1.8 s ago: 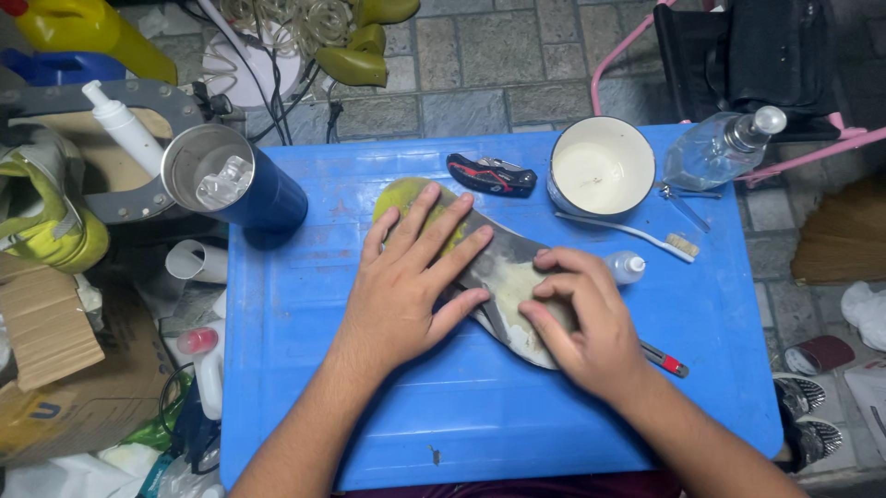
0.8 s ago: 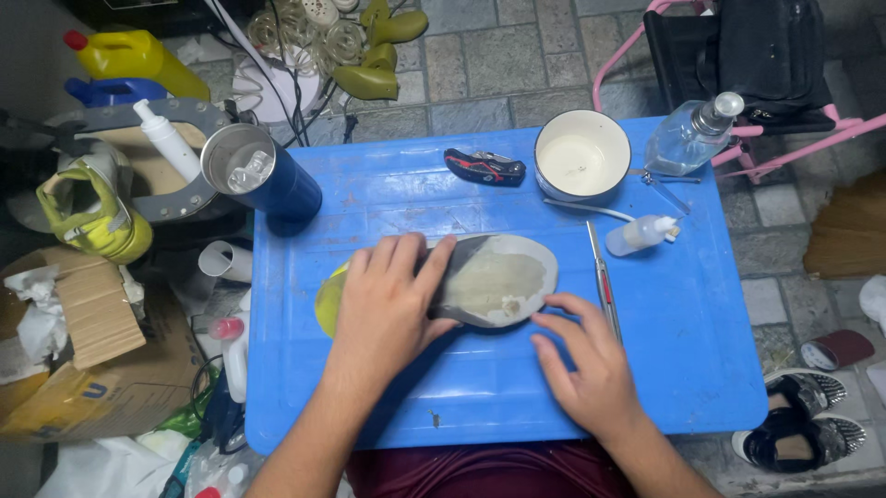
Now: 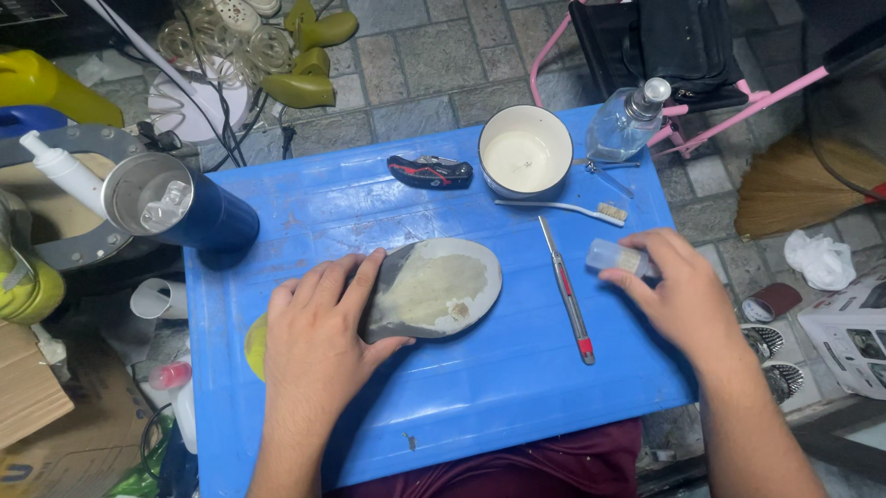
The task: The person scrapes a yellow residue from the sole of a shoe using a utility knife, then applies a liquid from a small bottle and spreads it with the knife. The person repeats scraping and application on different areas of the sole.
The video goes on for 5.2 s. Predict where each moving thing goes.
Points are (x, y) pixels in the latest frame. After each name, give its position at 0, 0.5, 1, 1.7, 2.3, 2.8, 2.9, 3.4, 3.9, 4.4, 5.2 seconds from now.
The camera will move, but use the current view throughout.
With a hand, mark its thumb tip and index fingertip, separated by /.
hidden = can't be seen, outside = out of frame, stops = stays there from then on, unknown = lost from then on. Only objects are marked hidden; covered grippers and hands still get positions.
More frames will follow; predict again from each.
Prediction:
slim red and gray utility knife: (568, 290) (568, 290) (568, 290) (478, 282) (461, 266) (466, 272) (462, 288) (466, 295) (464, 291) (462, 286) (496, 330)
small translucent bottle with white cap: (622, 259) (585, 178) (583, 188) stops
right hand: (605, 276)/(626, 243) (584, 192)/(603, 143) (602, 236)/(645, 216) (500, 286)/(490, 264) (479, 269)/(479, 253) (485, 274)/(482, 257) (485, 290)/(481, 272) (485, 297)/(483, 280) (483, 293)/(485, 278) (484, 286)/(483, 270) (529, 339)/(515, 315)

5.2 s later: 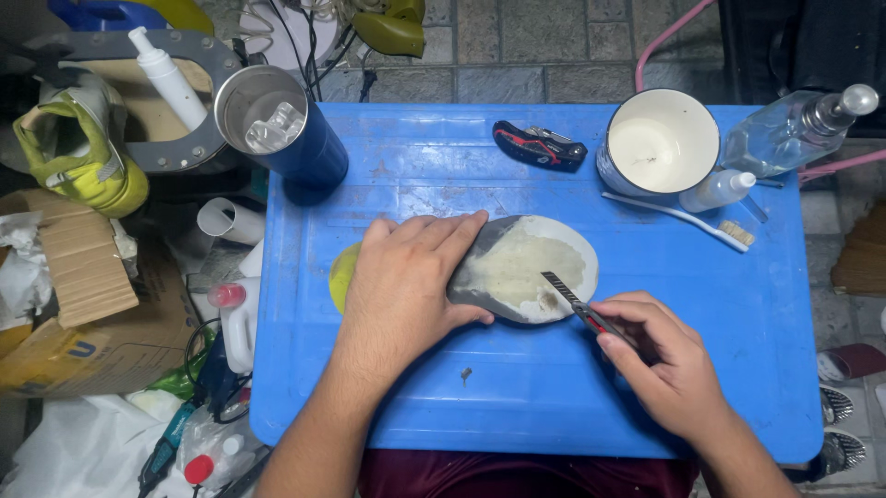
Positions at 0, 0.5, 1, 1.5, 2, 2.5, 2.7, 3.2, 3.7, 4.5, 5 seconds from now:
slim red and gray utility knife: (598, 324) (601, 303) (600, 329) (562, 318) (550, 313) (548, 319) (548, 319) (560, 306) (550, 314) stops
left hand: (489, 326)/(479, 211) (496, 314)/(466, 201) stops
right hand: (605, 340)/(595, 312) (601, 316)/(601, 288) (588, 333)/(587, 297) (532, 321)/(515, 289) (528, 323)/(504, 280) (526, 317)/(499, 278) (526, 318)/(501, 277) (532, 304)/(510, 264) (522, 317)/(512, 277) (531, 319)/(511, 277) (520, 316)/(510, 278)

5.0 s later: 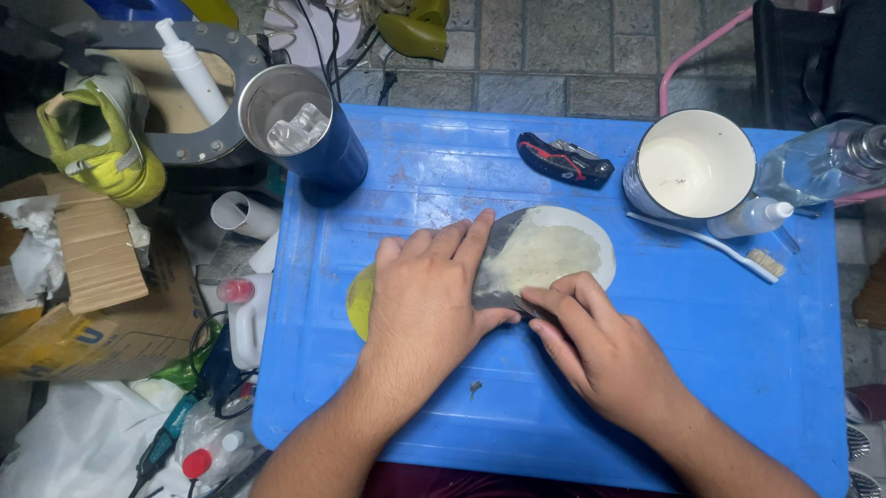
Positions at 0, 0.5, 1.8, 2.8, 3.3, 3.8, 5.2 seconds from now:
slim red and gray utility knife: (565, 335) (553, 344) (562, 338) (558, 338) (559, 334) (564, 325) (633, 309)
left hand: (513, 328)/(483, 211) (513, 327)/(481, 210) (510, 327)/(479, 210) (514, 324)/(480, 208) (514, 323)/(480, 208) (512, 313)/(510, 208) (514, 267)/(510, 249)
right hand: (535, 334)/(527, 294) (530, 325)/(519, 284) (534, 331)/(517, 291) (534, 317)/(526, 281) (536, 314)/(526, 280) (539, 320)/(543, 280) (579, 303)/(582, 260)

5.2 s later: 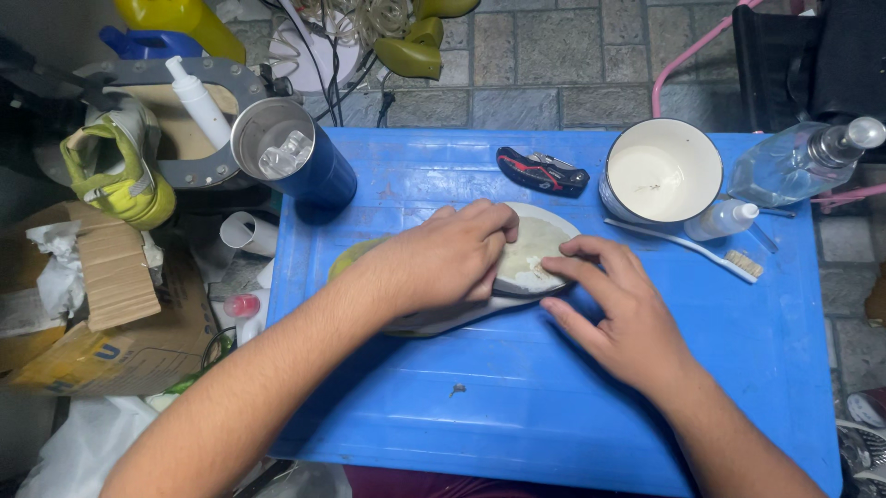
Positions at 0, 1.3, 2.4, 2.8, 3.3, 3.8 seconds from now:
slim red and gray utility knife: (602, 313) (588, 303) (597, 313) (639, 333) (572, 329) (522, 346)
left hand: (487, 275)/(484, 257) (496, 290)/(494, 274) (478, 291)/(476, 242) (436, 320)/(434, 221) (468, 329)/(446, 221) (451, 363)/(444, 243)
right hand: (551, 308)/(551, 266) (550, 310)/(547, 285) (556, 312)/(549, 281) (608, 305)/(635, 294) (546, 333)/(545, 304) (490, 343)/(489, 317)

